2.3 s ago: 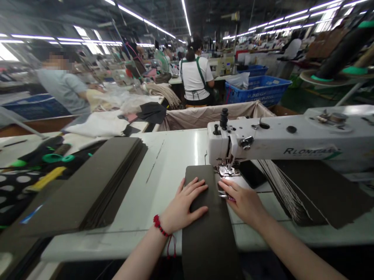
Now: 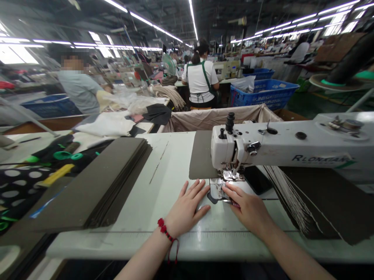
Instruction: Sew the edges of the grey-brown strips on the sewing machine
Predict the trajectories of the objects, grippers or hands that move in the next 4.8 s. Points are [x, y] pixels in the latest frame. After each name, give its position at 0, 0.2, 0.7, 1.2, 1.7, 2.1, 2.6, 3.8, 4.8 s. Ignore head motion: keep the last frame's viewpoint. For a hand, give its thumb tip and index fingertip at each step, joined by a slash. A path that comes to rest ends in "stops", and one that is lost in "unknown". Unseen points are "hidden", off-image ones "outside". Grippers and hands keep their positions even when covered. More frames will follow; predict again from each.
grey-brown fabric strip: [203, 153] [203, 153] [203, 153] [202, 150] [170, 202] [166, 224] [198, 227] [75, 146] [95, 176]
small thread snips: [233, 204] [232, 204] [232, 203] [232, 202] [234, 200] [292, 266] outside [265, 252] [351, 247]
right hand: [234, 202]/[223, 188] [234, 203]/[223, 188] [233, 201]/[223, 188] [233, 203]/[224, 189] [235, 203]/[226, 191] [279, 254]/[267, 251] outside/[278, 275] [249, 255]/[240, 248] [348, 243]/[339, 212]

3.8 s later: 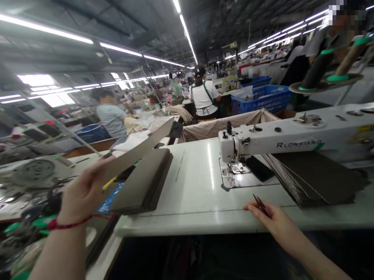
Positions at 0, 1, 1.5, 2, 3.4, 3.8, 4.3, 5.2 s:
grey-brown fabric strip: [136, 153] [141, 176] stops
grey-brown fabric strip: [318, 173] [318, 173] [315, 166] [241, 224] [226, 206] [226, 204] [221, 194] [218, 172]
small thread snips: [262, 207] [329, 203] hidden hidden [240, 189] stops
left hand: [107, 175]/[111, 164] [151, 208]/[151, 193] [231, 216]/[239, 210] [231, 203]/[222, 186] [224, 202]/[227, 185] [223, 201]/[227, 184] stops
right hand: [250, 208]/[246, 210] [327, 200]/[318, 180] [353, 205]/[328, 189] unknown

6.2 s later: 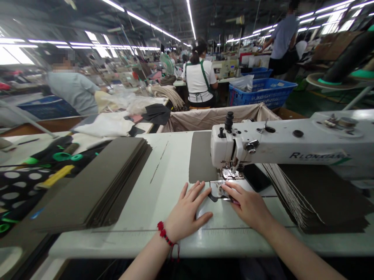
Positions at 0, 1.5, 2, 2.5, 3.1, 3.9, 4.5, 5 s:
grey-brown fabric strip: [202, 156] [202, 156] [202, 150] [173, 231] [207, 238] [209, 241] outside outside
small thread snips: [232, 201] [232, 199] [233, 199] [241, 198] [283, 279] [275, 264] [308, 257] [299, 241]
left hand: [210, 214]/[212, 190] [210, 213]/[213, 190] [212, 167]/[211, 159] [160, 238]/[175, 216] [252, 264]/[256, 252] outside/[218, 255] [133, 254]/[136, 242] [143, 259]/[148, 249]
right hand: [235, 201]/[223, 186] [234, 200]/[223, 187] [236, 201]/[224, 187] [241, 201]/[233, 192] [279, 279]/[277, 279] [267, 266]/[264, 249] [292, 256]/[290, 265] [288, 246]/[282, 252]

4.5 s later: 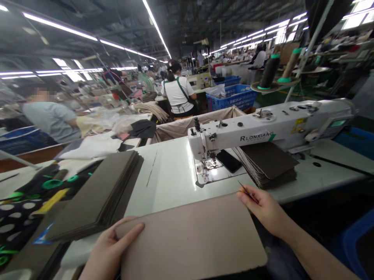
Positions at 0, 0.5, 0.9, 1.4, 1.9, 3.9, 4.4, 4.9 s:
grey-brown fabric strip: [190, 237] [194, 244] [140, 198] [95, 188] stops
grey-brown fabric strip: [269, 159] [269, 159] [269, 159] [269, 159] [269, 159] [269, 159] [269, 158] [202, 217]
small thread snips: [248, 194] [248, 189] [245, 186] [239, 197] [226, 181] [272, 187] [284, 183] [250, 182]
left hand: [140, 228]/[141, 224] [148, 220]/[150, 221] [88, 203]/[94, 199] [94, 215]/[102, 202] [101, 216]/[102, 199] unknown
right hand: [239, 195]/[242, 203] [241, 193]/[241, 201] [237, 190]/[233, 194] [230, 199]/[228, 204] [218, 182]/[216, 187] [265, 188]/[262, 179] [286, 187]/[273, 174] unknown

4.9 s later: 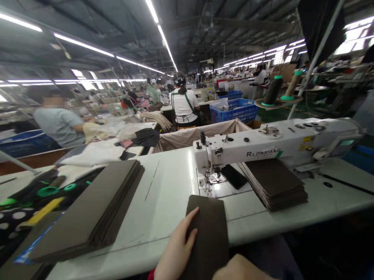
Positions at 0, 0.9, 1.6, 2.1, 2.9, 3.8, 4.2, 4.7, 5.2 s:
grey-brown fabric strip: [206, 241] [200, 220] [200, 219] [197, 214] [195, 192] [191, 171] [189, 164] stops
small thread snips: [260, 203] [216, 198] stops
left hand: [196, 231]/[196, 207] [201, 212]/[204, 195] [200, 210]/[204, 193] [200, 209]/[203, 193] [199, 207]/[203, 194] [198, 205]/[202, 192] [198, 204]/[201, 189] [199, 203]/[200, 189] [201, 197]/[197, 181]

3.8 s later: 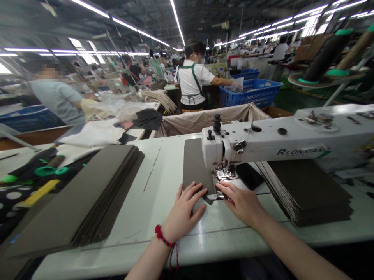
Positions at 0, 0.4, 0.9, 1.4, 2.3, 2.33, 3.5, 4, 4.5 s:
grey-brown fabric strip: [198, 166] [195, 156] [195, 156] [195, 156] [198, 245] [199, 244] [207, 253] [210, 253] [214, 264]
small thread snips: [226, 198] [226, 199] [226, 198] [226, 198] [286, 258] [288, 261] [279, 262] [272, 260] [265, 255]
left hand: [203, 205]/[208, 190] [204, 203]/[207, 187] [204, 203]/[207, 186] [207, 196]/[203, 176] [169, 248]/[187, 226] [171, 246]/[189, 224] [257, 258]/[260, 258] [257, 258]/[263, 258] [259, 277]/[263, 278]
right hand: [230, 198]/[218, 185] [230, 198]/[218, 185] [230, 198]/[218, 185] [230, 199]/[219, 186] [280, 262]/[278, 267] [283, 265]/[279, 268] [277, 268]/[278, 271] [275, 268]/[277, 274] [273, 264]/[272, 271]

